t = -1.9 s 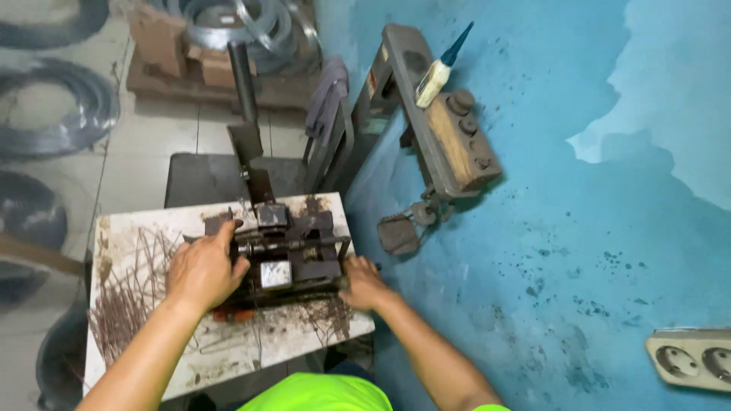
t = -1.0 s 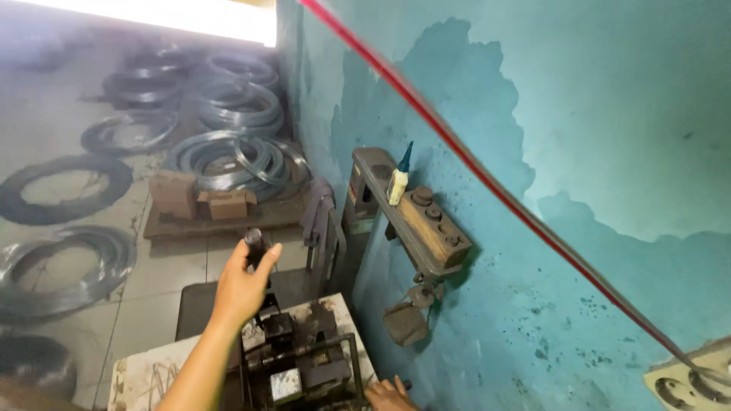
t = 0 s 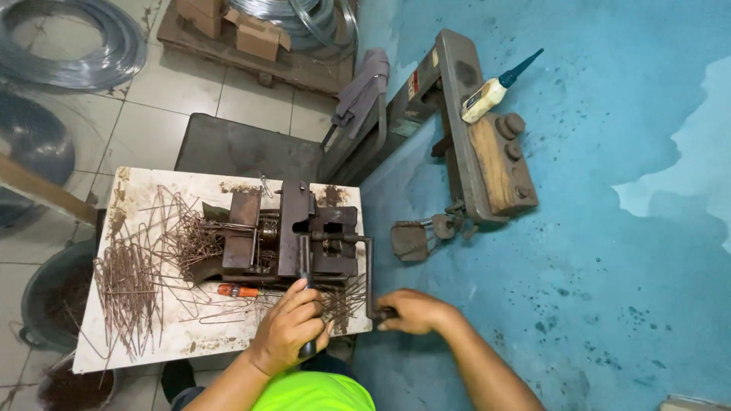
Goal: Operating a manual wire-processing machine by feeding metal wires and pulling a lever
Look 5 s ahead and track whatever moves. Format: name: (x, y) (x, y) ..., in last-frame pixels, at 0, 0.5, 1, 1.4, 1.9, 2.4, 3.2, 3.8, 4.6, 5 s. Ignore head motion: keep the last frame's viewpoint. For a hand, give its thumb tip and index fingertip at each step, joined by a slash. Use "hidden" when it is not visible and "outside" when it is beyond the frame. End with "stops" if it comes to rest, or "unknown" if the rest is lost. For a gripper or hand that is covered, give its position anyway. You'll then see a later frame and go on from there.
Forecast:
black clamp lever: (304, 253) (303, 253) (302, 254) (303, 254) (302, 253) (305, 254) (303, 134) (297, 111) stops
metal crank handle: (370, 277) (363, 232) (380, 205) (364, 274) (362, 228) (398, 270) (436, 323) (411, 293) (391, 288) (377, 251)
left hand: (329, 321)/(318, 329) (334, 321)/(321, 328) (333, 321)/(317, 332) (332, 319)/(314, 329) (330, 321)/(315, 330) (334, 326)/(321, 329) (347, 93)/(323, 97) (268, 219)/(278, 215) (265, 250)/(259, 264) (221, 266)/(217, 262)
right hand: (380, 330)/(385, 317) (358, 231)/(364, 234) (401, 184)/(412, 175) (372, 331)/(376, 320) (364, 223)/(364, 226) (396, 289)/(419, 301) (400, 305)/(426, 313) (377, 306)/(383, 311) (368, 312)/(375, 302) (275, 330)/(274, 318)

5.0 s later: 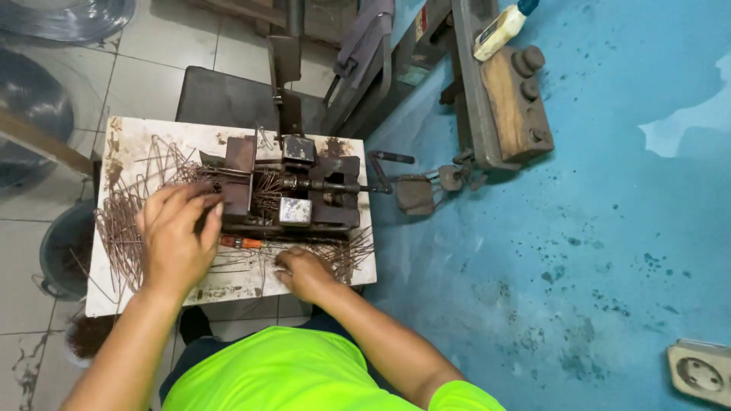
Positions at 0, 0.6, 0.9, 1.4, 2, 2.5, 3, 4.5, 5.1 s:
black clamp lever: (290, 40) (290, 40) (290, 40) (290, 40) (290, 40) (290, 40) (290, 40) (290, 40) (299, 53)
metal crank handle: (380, 172) (380, 172) (380, 172) (380, 172) (380, 172) (380, 172) (380, 172) (369, 202) (367, 217)
thin bent metal wire: hidden (212, 269) (223, 267) (276, 224) (283, 176) (265, 175) (261, 177) hidden hidden
left hand: (219, 207)/(215, 203) (186, 290)/(187, 284) (206, 277)/(208, 264) (229, 218)/(230, 217) (243, 200)/(241, 176) (270, 213)/(265, 175) (263, 200)/(257, 195) (276, 168)/(268, 132) outside/(322, 2)
right hand: (279, 276)/(278, 265) (238, 270)/(240, 268) (243, 271)/(246, 266) (320, 237)/(320, 230) (330, 180)/(329, 176) (308, 180)/(304, 177) (258, 240)/(264, 229) (354, 244)/(366, 213) (350, 233)/(355, 226)

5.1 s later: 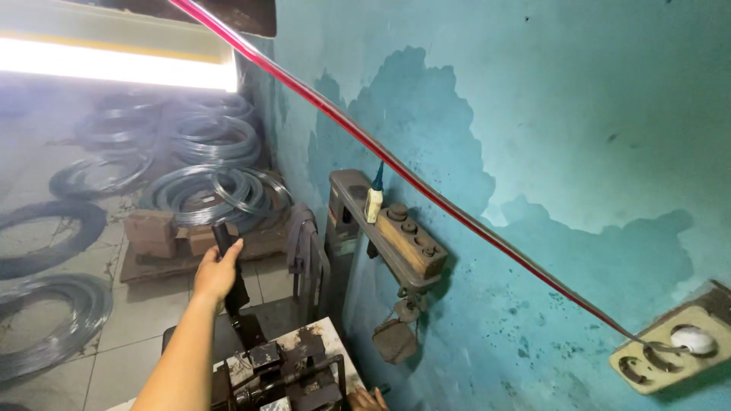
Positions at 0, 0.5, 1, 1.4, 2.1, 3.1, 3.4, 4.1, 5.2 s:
black clamp lever: (234, 282) (266, 390) (268, 387) (269, 393) (270, 393) (270, 391) (269, 391) (271, 390) (234, 289)
metal crank handle: (342, 379) (328, 362) (305, 327) (288, 358) (281, 358) (291, 311) (290, 366) (290, 311) (361, 375)
left hand: (241, 242)/(233, 250) (299, 387)/(286, 393) outside outside outside outside outside outside (239, 281)/(220, 260)
right hand: (337, 405)/(343, 396) outside/(367, 395) (320, 322)/(320, 316) (372, 401)/(369, 391) outside (320, 293)/(316, 282) outside/(360, 408) (327, 290)/(329, 280) outside/(394, 409)

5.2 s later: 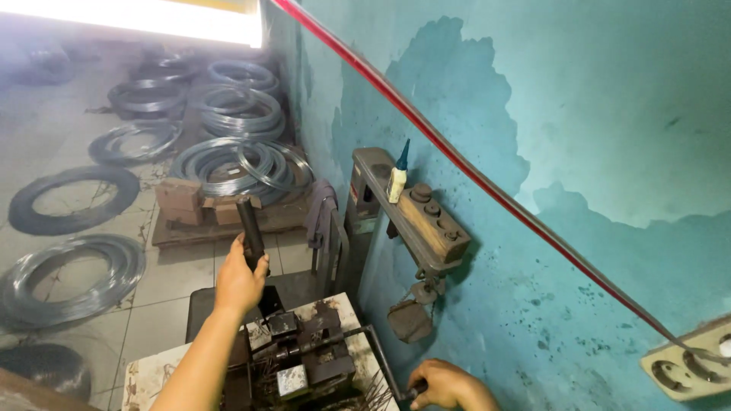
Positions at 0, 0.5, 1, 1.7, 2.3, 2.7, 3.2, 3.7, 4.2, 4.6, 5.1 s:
black clamp lever: (258, 263) (249, 250) stops
metal crank handle: (384, 363) (343, 333) (333, 330) (324, 336) stops
thin bent metal wire: hidden hidden hidden hidden outside outside outside outside (287, 379) (274, 371) (258, 354)
left hand: (263, 256)/(246, 235) (256, 367)/(251, 357) (257, 359)/(258, 367) (249, 363)/(248, 358) outside outside outside outside (286, 394)/(282, 389) (254, 372)/(254, 368) (237, 383)/(227, 365)
right hand: (412, 406)/(408, 391) (402, 400)/(400, 388) (395, 398)/(392, 388) outside outside outside outside outside (295, 381)/(288, 356) (309, 387)/(308, 384) (294, 337)/(294, 334)

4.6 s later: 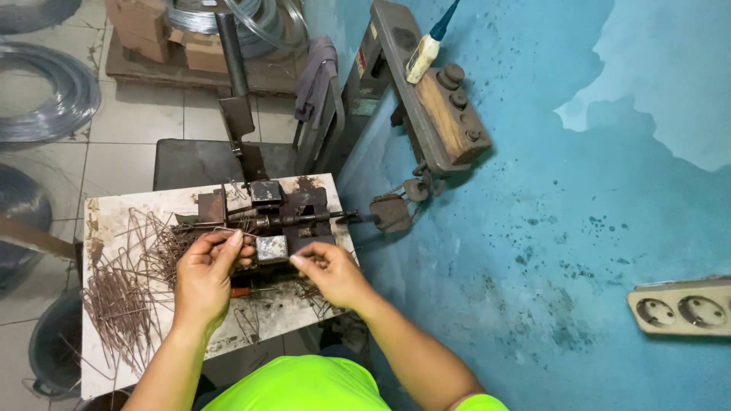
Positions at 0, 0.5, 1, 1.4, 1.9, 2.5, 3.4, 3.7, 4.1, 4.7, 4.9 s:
black clamp lever: (238, 98) (238, 98) (238, 98) (238, 98) (238, 98) (238, 98) (238, 98) (238, 98) (240, 95) (272, 202) (272, 229)
metal crank handle: (359, 217) (359, 217) (359, 217) (359, 217) (348, 221) (345, 216) (342, 235) (342, 224) (354, 233) (375, 251) (393, 199)
thin bent metal wire: (260, 241) (242, 219) (241, 221) (238, 224) (235, 226) (227, 224) hidden hidden hidden hidden hidden
left hand: (238, 238)/(238, 234) (217, 245)/(205, 224) (240, 249)/(234, 219) (240, 240)/(236, 226) (237, 250)/(232, 228) (238, 251)/(232, 228) (233, 250)/(248, 207) (247, 188)/(234, 161) (239, 31)/(214, 26) (303, 169)/(278, 187) (317, 274)/(293, 284)
right hand: (296, 262)/(295, 259) (283, 210)/(284, 207) (264, 219)/(265, 218) (233, 286)/(244, 275) (350, 245)/(355, 231) (347, 228)/(353, 230) (347, 249)/(346, 244) (338, 275)/(334, 236) (341, 290)/(340, 254) (383, 291)/(372, 279) (390, 214)/(385, 201)

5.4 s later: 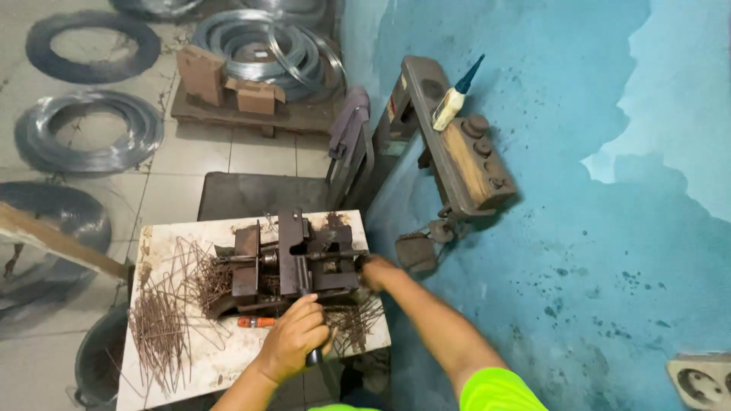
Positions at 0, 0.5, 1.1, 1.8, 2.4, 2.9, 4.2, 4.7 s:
black clamp lever: (303, 274) (304, 272) (302, 270) (302, 271) (301, 270) (303, 272) (281, 144) (281, 144)
metal crank handle: (362, 263) (369, 216) (382, 246) (376, 261) (365, 282) (373, 221) (384, 281) (389, 258)
left hand: (336, 330)/(321, 337) (335, 326)/(321, 335) (334, 324)/(321, 332) (332, 323)/(318, 334) (334, 320)/(318, 333) (337, 324)/(321, 336) (283, 195)/(273, 169) (268, 258)/(269, 262)
right hand: (370, 284)/(369, 281) (387, 192)/(386, 179) (411, 264)/(407, 257) (412, 289)/(409, 283) (377, 327)/(379, 311) (387, 198)/(388, 186) (385, 311)/(384, 299) unknown

